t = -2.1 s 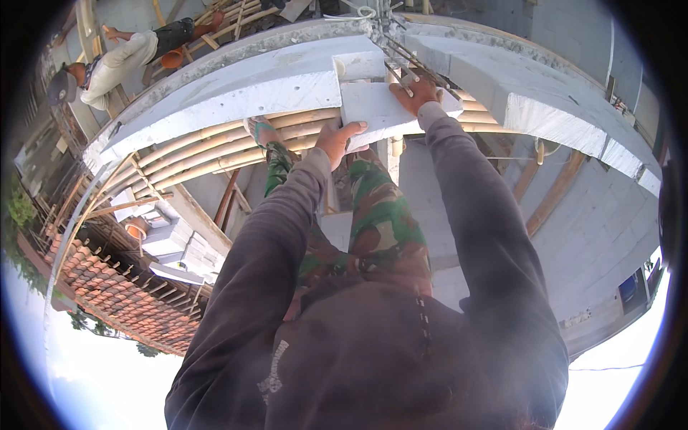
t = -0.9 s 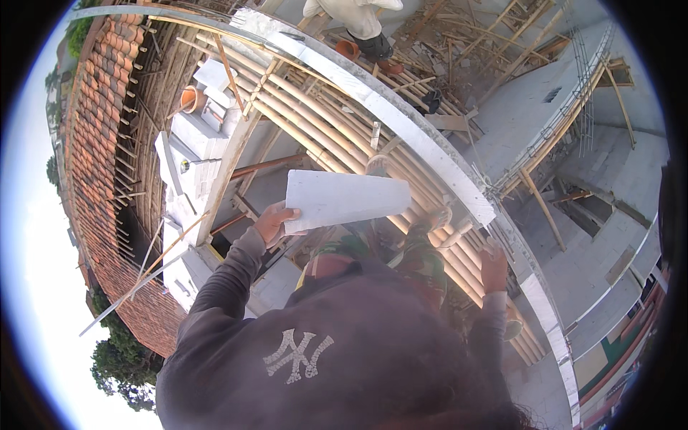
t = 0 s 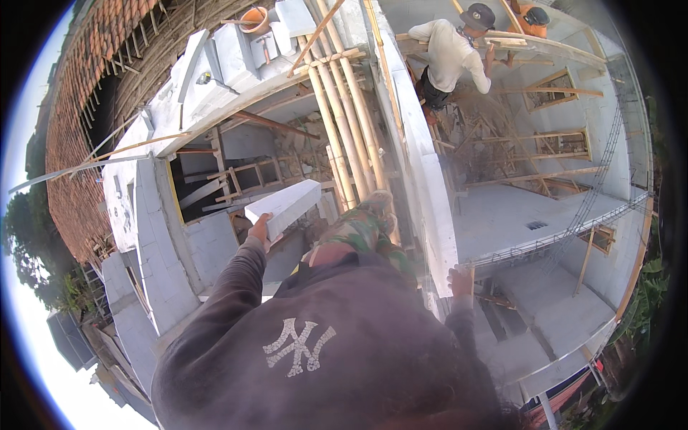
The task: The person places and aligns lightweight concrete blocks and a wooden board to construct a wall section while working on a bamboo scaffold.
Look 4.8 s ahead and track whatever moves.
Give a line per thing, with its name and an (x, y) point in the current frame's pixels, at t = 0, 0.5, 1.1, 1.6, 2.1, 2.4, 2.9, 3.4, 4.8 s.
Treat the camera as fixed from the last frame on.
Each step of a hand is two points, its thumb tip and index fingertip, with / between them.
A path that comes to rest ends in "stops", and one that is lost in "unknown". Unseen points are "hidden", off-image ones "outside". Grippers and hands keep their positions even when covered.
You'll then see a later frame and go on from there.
tapered white concrete block: (284, 206) (289, 243) (279, 223) (275, 219) (276, 200) (273, 176) (278, 153) (269, 128) (297, 113)
left hand: (269, 213)/(269, 216) (277, 246)/(281, 249) (268, 229)/(274, 232) (264, 229)/(273, 227) (263, 211)/(272, 209) (263, 190)/(274, 188) (266, 161)/(277, 166) (260, 136)/(271, 141) (293, 113)/(313, 121)
right hand: (450, 269)/(453, 264) (463, 249)/(463, 250) (471, 174)/(468, 175) (432, 155)/(429, 158) (386, 59)/(388, 60) (364, 32)/(367, 35) (357, 34)/(362, 35) (341, 12)/(347, 12) outside

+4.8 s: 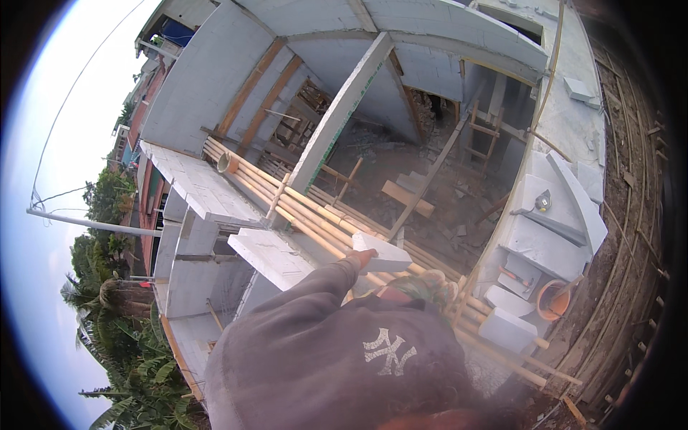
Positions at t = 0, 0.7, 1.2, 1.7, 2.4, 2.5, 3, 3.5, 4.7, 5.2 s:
tapered white concrete block: (381, 254) (391, 253) (401, 250) (403, 252) (398, 247) (404, 248) (469, 254) (536, 246) (530, 242) (530, 242)
left hand: (376, 253)/(367, 257) (380, 249)/(377, 251) (390, 244)/(388, 248) (388, 245)/(389, 252) (387, 241)/(387, 245) (393, 242)/(393, 246) (460, 248)/(454, 248) (524, 242)/(521, 242) (432, 272)/(434, 263) (352, 251)/(355, 245)
right hand: (467, 371)/(463, 374) (454, 378)/(449, 380) (461, 372)/(459, 372) (468, 371)/(466, 371) (461, 364)/(458, 364) (462, 358)/(460, 358) (408, 329)/(415, 332) (396, 323)/(413, 327) (410, 325)/(420, 326) (487, 350)/(490, 352)

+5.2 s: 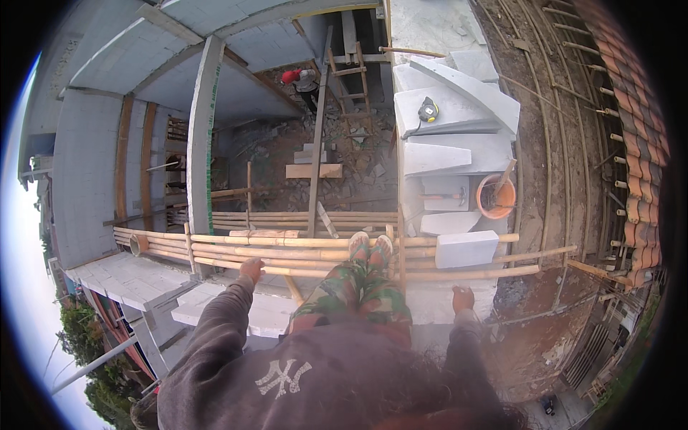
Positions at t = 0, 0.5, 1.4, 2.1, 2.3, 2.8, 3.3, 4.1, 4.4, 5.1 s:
left hand: (267, 271)/(266, 263) (301, 318)/(300, 303) (275, 311)/(279, 309) (300, 322)/(304, 321) (296, 328)/(299, 325) (309, 332)/(308, 329) (282, 337)/(287, 333) (280, 335)/(283, 332) (254, 329)/(260, 327) (210, 310)/(216, 308)
right hand: (454, 286)/(459, 285) (452, 266)/(456, 267) (379, 212)/(389, 210) (376, 201)/(387, 199) (381, 218)/(391, 213) (356, 210)/(365, 208) (307, 212)/(314, 210) (271, 221)/(271, 213) (245, 211)/(250, 208) (180, 193)/(183, 193)

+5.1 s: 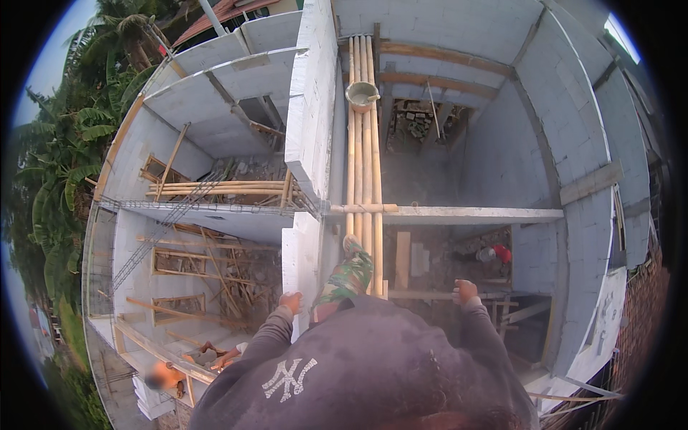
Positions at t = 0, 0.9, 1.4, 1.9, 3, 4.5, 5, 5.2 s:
left hand: (301, 292)/(302, 292) (299, 184)/(298, 184) (291, 112)/(281, 109) (296, 116)/(285, 110) (310, 42)/(294, 38) outside outside outside
right hand: (457, 279)/(454, 281) (431, 246)/(431, 240) (426, 170)/(424, 175) (444, 163)/(444, 167) (423, 105)/(425, 107) (413, 36)/(413, 39) outside outside

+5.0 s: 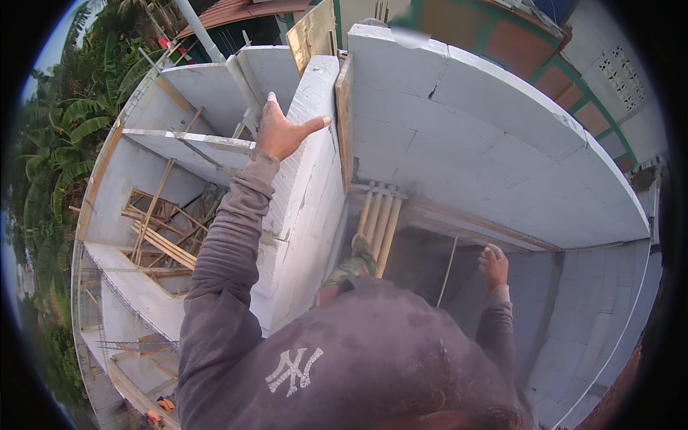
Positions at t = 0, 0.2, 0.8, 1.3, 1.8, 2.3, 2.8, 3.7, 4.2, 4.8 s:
left hand: (326, 122)/(270, 98) (339, 89)/(282, 73) (336, 92)/(300, 77) (333, 93)/(303, 79) (322, 122)/(284, 108) (317, 123)/(280, 113) (319, 121)/(281, 106) (329, 105)/(293, 93) (329, 105)/(293, 96) (335, 96)/(300, 86)
right hand: (488, 248)/(487, 245) (494, 192)/(494, 187) (515, 124)/(511, 122) (486, 56)/(484, 49) (474, 68)/(468, 65) (473, 69)/(467, 69) (472, 67)/(465, 67) (463, 69)/(448, 63) (461, 67)/(445, 63) (449, 53)/(434, 48)

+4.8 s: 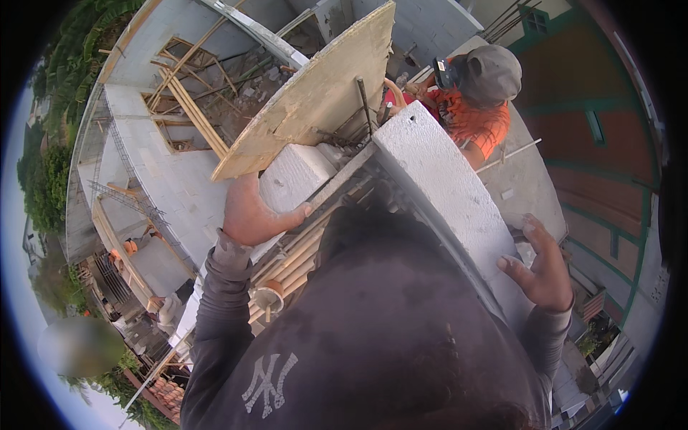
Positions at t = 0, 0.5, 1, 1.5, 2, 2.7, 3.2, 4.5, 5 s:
plywood board: (314, 99) (336, 94) (348, 107) (347, 126) (334, 121) (320, 124) (308, 122) (293, 118) (293, 118)
left hand: (305, 206)/(275, 154) (313, 204)/(286, 150) (311, 208)/(282, 160) (313, 211)/(286, 159) (311, 209)/(287, 154) (312, 216)/(282, 157) (311, 219)/(276, 161) (248, 173)/(253, 165) (248, 173)/(253, 165)
right hand: (502, 264)/(506, 220) (412, 17)/(426, 0) (417, 8)/(402, 17) (425, 9)/(396, 24) outside/(376, 33) outside/(374, 24) (363, 1)/(356, 18) (342, 12)/(334, 23) (344, 10)/(334, 17)

